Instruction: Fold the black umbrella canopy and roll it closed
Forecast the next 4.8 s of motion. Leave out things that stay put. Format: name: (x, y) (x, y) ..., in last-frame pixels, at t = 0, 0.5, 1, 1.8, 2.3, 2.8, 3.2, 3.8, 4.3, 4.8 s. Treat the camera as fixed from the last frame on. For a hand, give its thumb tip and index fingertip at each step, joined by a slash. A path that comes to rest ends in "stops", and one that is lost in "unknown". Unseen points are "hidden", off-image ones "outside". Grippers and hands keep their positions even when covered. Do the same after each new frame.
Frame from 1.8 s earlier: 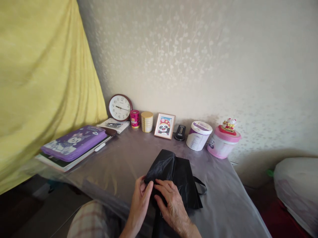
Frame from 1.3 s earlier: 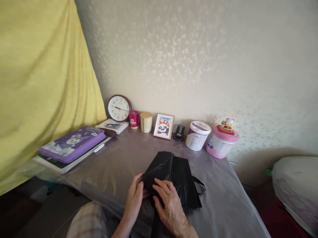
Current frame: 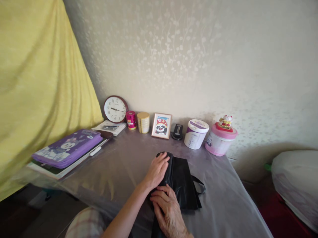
black folding umbrella: (167, 186) (168, 186) (168, 187) (166, 188) (166, 188) (165, 187) (166, 187) (164, 187) (161, 183) (163, 183)
left hand: (166, 163)/(169, 158) (163, 160)/(165, 154) (172, 176)/(176, 172) (164, 196)/(163, 179) (162, 201)/(159, 182) (161, 201)/(158, 182) unknown
right hand: (157, 202)/(148, 201) (156, 202)/(149, 201) (154, 213)/(144, 209) (195, 194)/(197, 184) (189, 197)/(192, 185) (185, 202)/(185, 187) (186, 200)/(186, 190) (187, 193)/(187, 186) (163, 178)/(162, 172) (153, 187)/(152, 176)

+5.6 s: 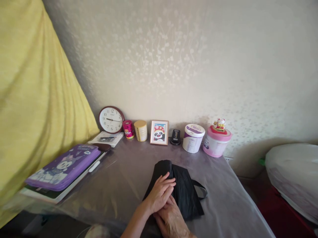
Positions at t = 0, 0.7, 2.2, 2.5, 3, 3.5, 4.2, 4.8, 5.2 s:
left hand: (173, 187)/(179, 185) (161, 170)/(163, 164) (167, 207)/(166, 189) (167, 207)/(166, 189) unknown
right hand: (155, 214)/(148, 211) (155, 213)/(149, 215) (195, 196)/(192, 188) (193, 195)/(193, 186) (195, 195)/(195, 186) (194, 195)/(194, 187) (192, 195)/(192, 187) (189, 195)/(188, 186) (170, 187)/(170, 179)

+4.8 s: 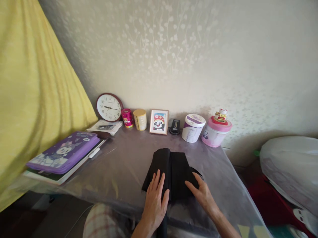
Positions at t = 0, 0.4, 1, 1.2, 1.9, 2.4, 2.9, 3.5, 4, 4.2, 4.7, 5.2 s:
left hand: (165, 189)/(164, 174) (164, 189)/(163, 175) (162, 191)/(160, 176) (162, 192)/(159, 177) (151, 179)/(155, 183) (170, 166)/(175, 163) (171, 170)/(173, 164) (165, 173)/(166, 162) (162, 184)/(160, 171) (160, 185)/(158, 173) (165, 189)/(158, 172) (164, 189)/(158, 173)
right hand: (187, 180)/(186, 172) (169, 173)/(169, 166) (159, 177)/(157, 171) (156, 180)/(155, 172) (153, 192)/(148, 190) (152, 196)/(145, 196) (151, 197)/(144, 195) (169, 190)/(162, 191) (192, 180)/(191, 172) (191, 179)/(191, 171) (191, 177)/(192, 172) (190, 177)/(189, 174)

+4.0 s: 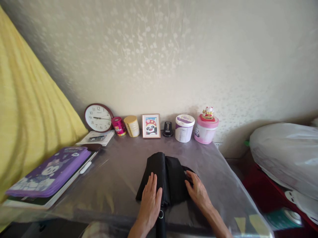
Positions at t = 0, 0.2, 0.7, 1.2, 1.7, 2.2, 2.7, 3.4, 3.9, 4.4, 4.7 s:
right hand: (188, 180)/(186, 172) (186, 178)/(186, 171) (186, 177)/(187, 171) (186, 177)/(185, 174) (177, 177)/(176, 178) (180, 179)/(180, 178) (180, 172)/(180, 173) (161, 169)/(161, 162) (154, 171)/(153, 166) (153, 187)/(146, 186) (148, 197)/(144, 193)

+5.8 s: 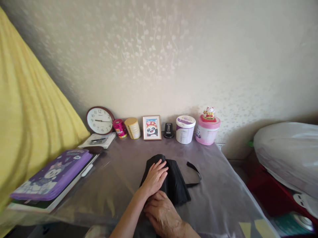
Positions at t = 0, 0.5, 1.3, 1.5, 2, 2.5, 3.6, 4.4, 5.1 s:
left hand: (166, 173)/(170, 169) (159, 181)/(163, 170) (160, 195)/(160, 177) stops
right hand: (146, 213)/(144, 214) (174, 188)/(168, 189) (177, 196)/(169, 200) (185, 196)/(176, 199) (184, 177)/(182, 175) (181, 180)/(181, 179) (164, 169)/(164, 164) (151, 177)/(148, 173) (148, 192)/(143, 191)

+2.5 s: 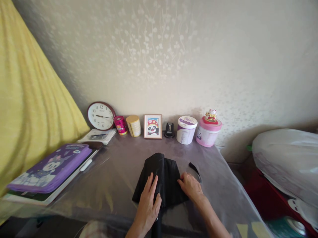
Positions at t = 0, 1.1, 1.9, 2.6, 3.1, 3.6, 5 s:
right hand: (180, 180)/(181, 179) (165, 168)/(165, 163) (151, 175)/(148, 171) (148, 190)/(143, 189) unknown

